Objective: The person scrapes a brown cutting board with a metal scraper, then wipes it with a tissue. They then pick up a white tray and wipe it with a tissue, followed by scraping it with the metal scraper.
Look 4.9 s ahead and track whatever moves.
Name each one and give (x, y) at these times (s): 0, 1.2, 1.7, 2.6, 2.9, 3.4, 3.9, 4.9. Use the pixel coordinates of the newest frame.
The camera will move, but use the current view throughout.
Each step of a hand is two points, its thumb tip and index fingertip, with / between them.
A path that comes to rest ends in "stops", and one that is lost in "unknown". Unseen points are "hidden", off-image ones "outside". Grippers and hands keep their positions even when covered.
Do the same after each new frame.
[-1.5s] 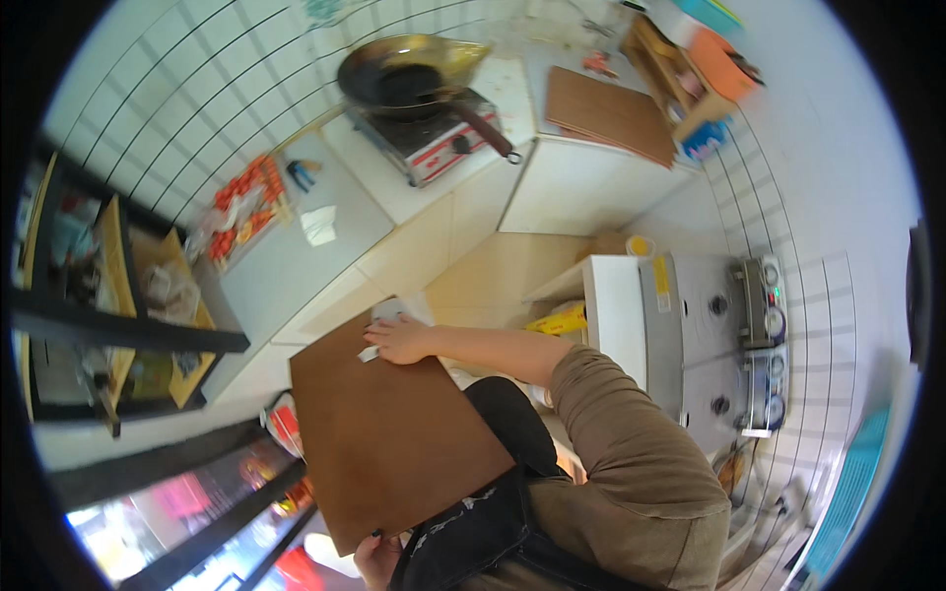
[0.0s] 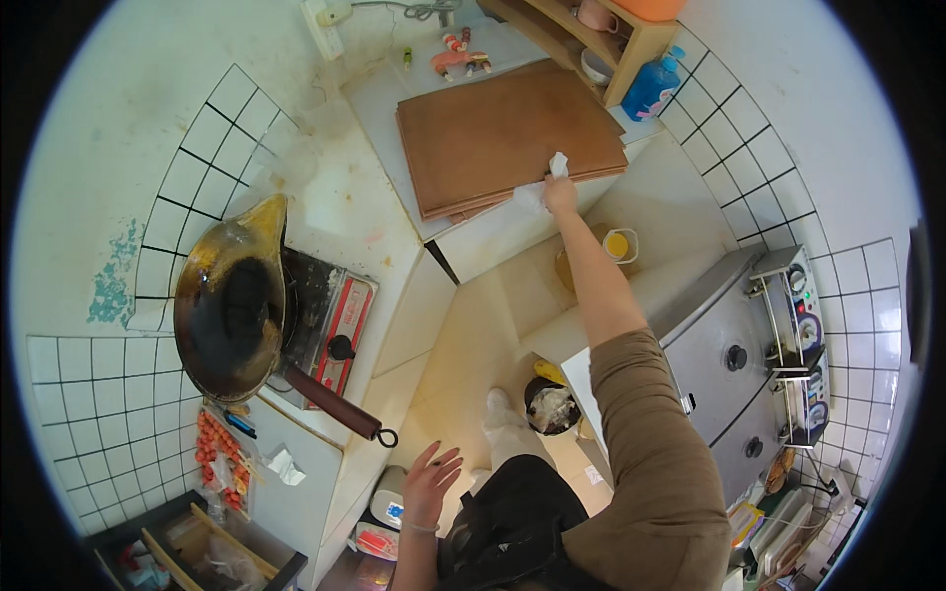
brown cutting board: (510, 136) (525, 120) stops
brown cutting board with dark spots: hidden (790, 537) (790, 537) (791, 529) (788, 528) outside outside (516, 587)
white tissue: (547, 177) (543, 456) (545, 571) outside outside outside outside (631, 542)
left hand: (437, 465)/(438, 443) (472, 449)/(482, 432) (565, 504)/(574, 492) (790, 538)/(791, 531) (775, 544)/(788, 533) outside outside outside
right hand: (546, 172)/(548, 188) (551, 457)/(542, 458) (552, 573)/(534, 567) outside outside outside outside (643, 546)/(661, 535)

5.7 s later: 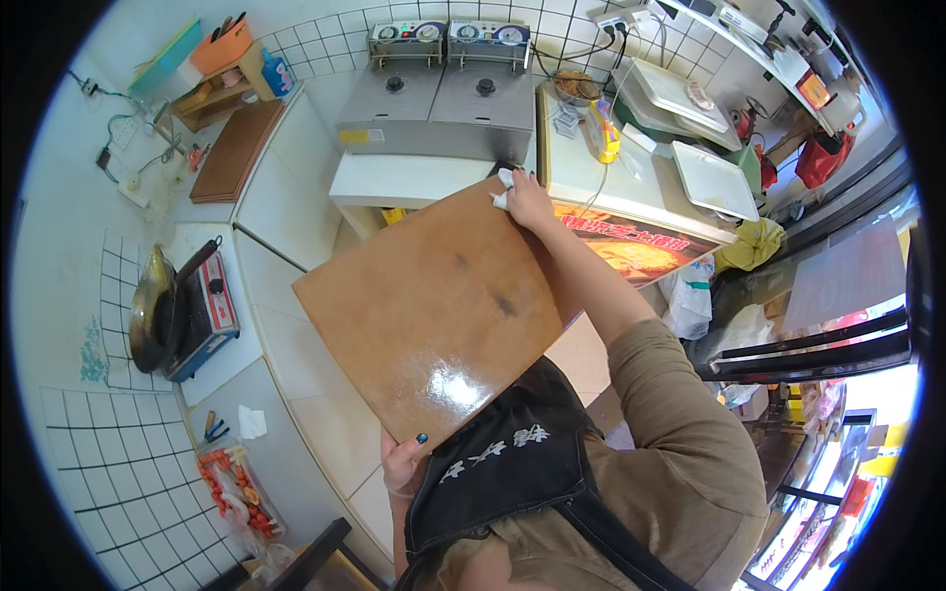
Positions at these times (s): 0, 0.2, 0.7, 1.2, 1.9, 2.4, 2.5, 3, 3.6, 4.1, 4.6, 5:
brown cutting board with dark spots: (436, 306) (417, 292) (425, 280) (425, 269) (428, 263) (405, 247) (391, 248) (377, 236) (248, 125) (222, 143) (231, 159) (253, 134)
white tissue: (503, 188) (448, 262) (554, 135) (495, 176) (509, 241) (527, 216) (456, 275) (323, 297) (472, 182) (455, 228) (409, 226) (485, 290)
left hand: (416, 444)/(400, 399) (410, 429)/(386, 382) (404, 420)/(376, 374) (405, 428)/(383, 380) (413, 404)/(396, 358) (397, 386)/(377, 340) (391, 381)/(372, 339) (390, 364)/(380, 325) (236, 231)/(227, 220) (221, 195)/(217, 193) (232, 221)/(230, 218) (267, 169)/(260, 169)
right hand: (498, 194)/(505, 180) (461, 277)/(455, 244) (559, 141)/(550, 134) (504, 170)/(523, 169) (513, 257)/(504, 229) (530, 229)/(530, 213) (468, 287)/(456, 258) (333, 321)/(302, 288) (479, 188)/(470, 175) (454, 231)/(451, 226) (411, 231)/(415, 218) (483, 292)/(493, 288)

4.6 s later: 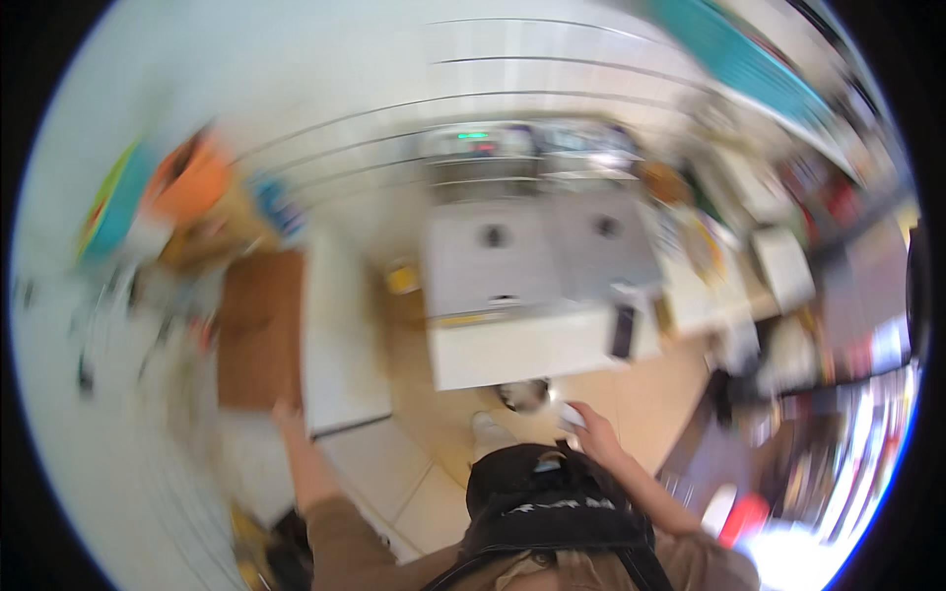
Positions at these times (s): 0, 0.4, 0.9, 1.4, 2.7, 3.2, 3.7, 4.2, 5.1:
brown cutting board with dark spots: (262, 328) (283, 317) (276, 333) stops
white tissue: (571, 418) (640, 444) (756, 433) (768, 432) hidden (813, 425) (804, 402) (756, 417) (578, 459)
white rectangular tray: (783, 266) (783, 266) (783, 266) (788, 272) (834, 439) (830, 437) (828, 450) (795, 466) (653, 501)
left hand: (291, 399)/(287, 394) (333, 355)/(320, 353) (738, 328)/(723, 317) (741, 260)/(737, 263) (801, 405)/(803, 393) (795, 414)/(800, 398) (789, 423)/(791, 403) (735, 453)/(731, 433) (562, 499)/(544, 476)
right hand: (577, 425)/(573, 406) (640, 447)/(644, 437) (757, 438)/(755, 434) (770, 438)/(768, 434) (802, 430)/(806, 422) (809, 426)/(812, 422) (801, 409)/(804, 403) (752, 429)/(753, 426) (606, 452)/(601, 452)

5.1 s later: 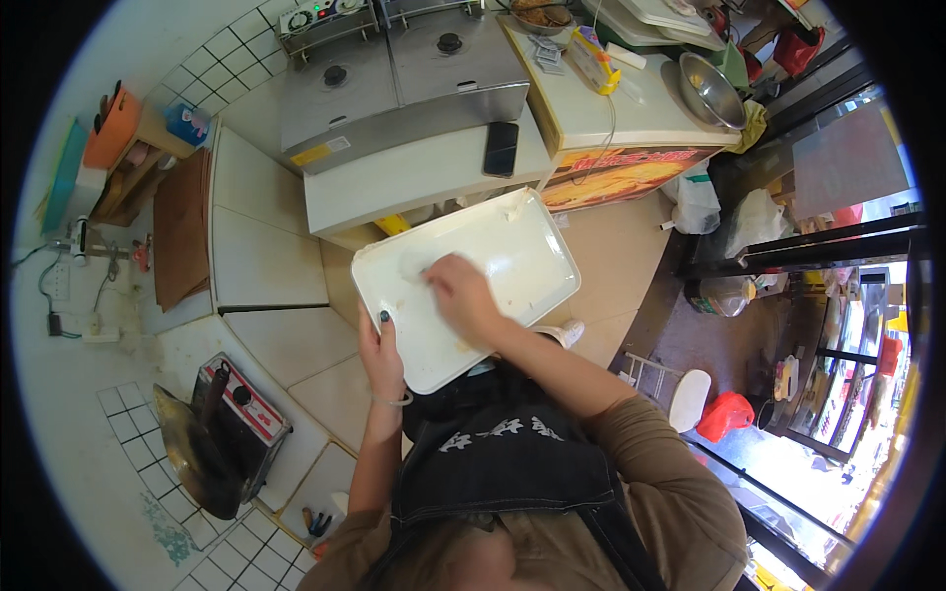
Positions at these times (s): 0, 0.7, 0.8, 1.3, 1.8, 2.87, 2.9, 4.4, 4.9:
white tissue: (417, 270) (410, 240) (365, 282) (442, 275) (422, 270) (435, 245) (458, 227) (502, 197) (526, 206)
white rectangular tray: (466, 287) (459, 282) (458, 282) (415, 250) (413, 249) (422, 254) (422, 256) (434, 293) (436, 305)
left hand: (392, 314)/(373, 288) (380, 305)/(368, 280) (372, 303)/(361, 279) (340, 294)/(333, 275) (340, 290)/(332, 273) (345, 293)/(340, 274) (345, 295)/(340, 275) (339, 334)/(336, 312) (346, 342)/(346, 323)
right hand: (452, 262)/(446, 262) (427, 248)/(416, 240) (386, 280)/(373, 271) (467, 283)/(456, 280) (443, 286)/(440, 275) (451, 247)/(442, 241) (467, 233)/(459, 228) (519, 190)/(515, 173) (541, 203)/(528, 192)

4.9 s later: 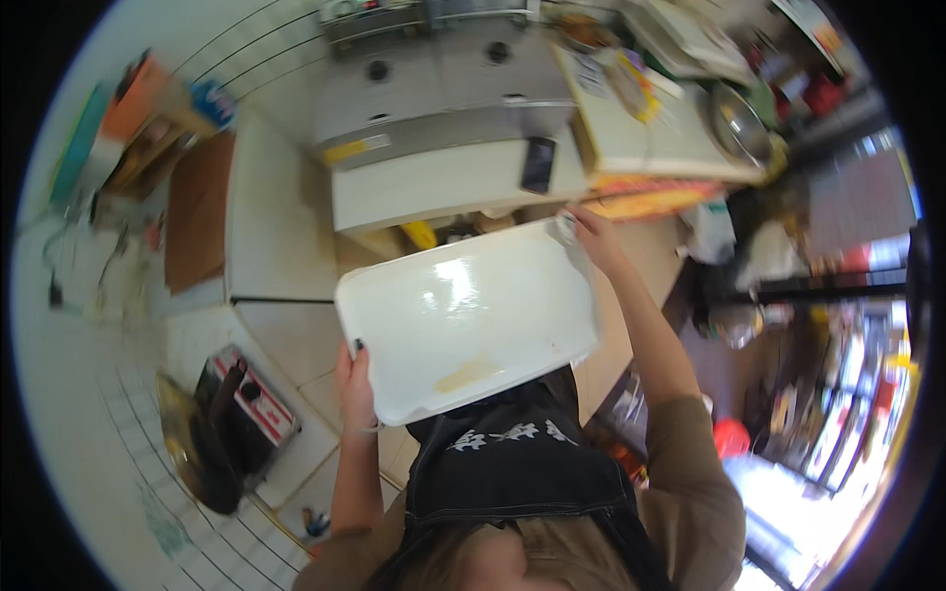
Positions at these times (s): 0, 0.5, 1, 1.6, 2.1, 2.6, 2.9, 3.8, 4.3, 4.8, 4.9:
white tissue: (563, 228) (580, 226) (480, 243) (505, 252) (602, 243) (678, 204) (673, 179) (665, 175) (700, 178) (593, 165) (535, 183)
white rectangular tray: (467, 318) (492, 305) (428, 293) (475, 281) (569, 250) (666, 168) (683, 143) (680, 139) (661, 157) (507, 305) (471, 346)
left hand: (373, 345)/(373, 326) (414, 334)/(401, 309) (363, 351)/(352, 330) (406, 323)/(391, 299) (496, 251)/(489, 225) (628, 148)/(616, 131) (657, 117)/(646, 107) (652, 113)/(641, 107) (609, 147)/(602, 143) (466, 413)/(465, 394) (450, 455)/(448, 436)
right hand: (579, 226)/(567, 213) (582, 221)/(583, 203) (474, 260)/(468, 253) (502, 257)/(499, 255) (599, 250)/(600, 247) (683, 206)/(683, 201) (673, 183)/(672, 178) (670, 180)/(671, 178) (710, 188)/(710, 180) (603, 167)/(588, 151) (544, 182)/(522, 167)

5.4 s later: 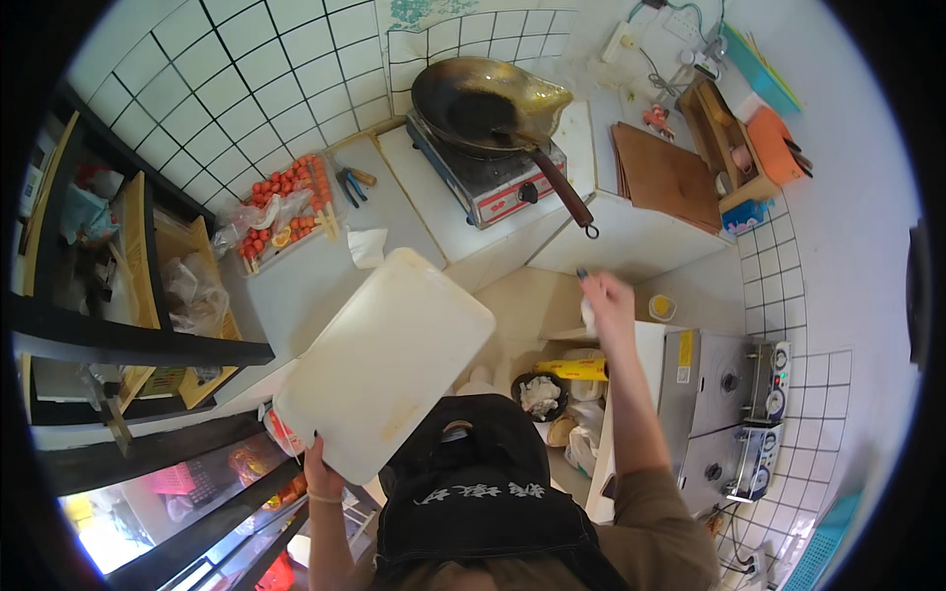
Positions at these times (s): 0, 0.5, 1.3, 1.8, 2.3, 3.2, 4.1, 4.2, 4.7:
white tissue: (588, 313) hidden hidden hidden hidden hidden (492, 301) (476, 296) (463, 292)
white rectangular tray: (384, 363) (357, 371) (364, 321) (372, 321) (375, 320) (377, 323) (381, 318) stops
left hand: (320, 439)/(324, 419) (405, 442)/(397, 424) (439, 323)/(433, 319) (451, 325)/(445, 320) (453, 327)/(444, 325) (458, 330)/(448, 327) stops
right hand: (586, 278)/(584, 290) (525, 134)/(524, 125) (460, 314)/(442, 300) (450, 305)/(431, 294) (455, 308)/(443, 298) (455, 312)/(437, 302) (464, 311)/(447, 299) (449, 308)/(433, 295) (438, 304)/(423, 292)

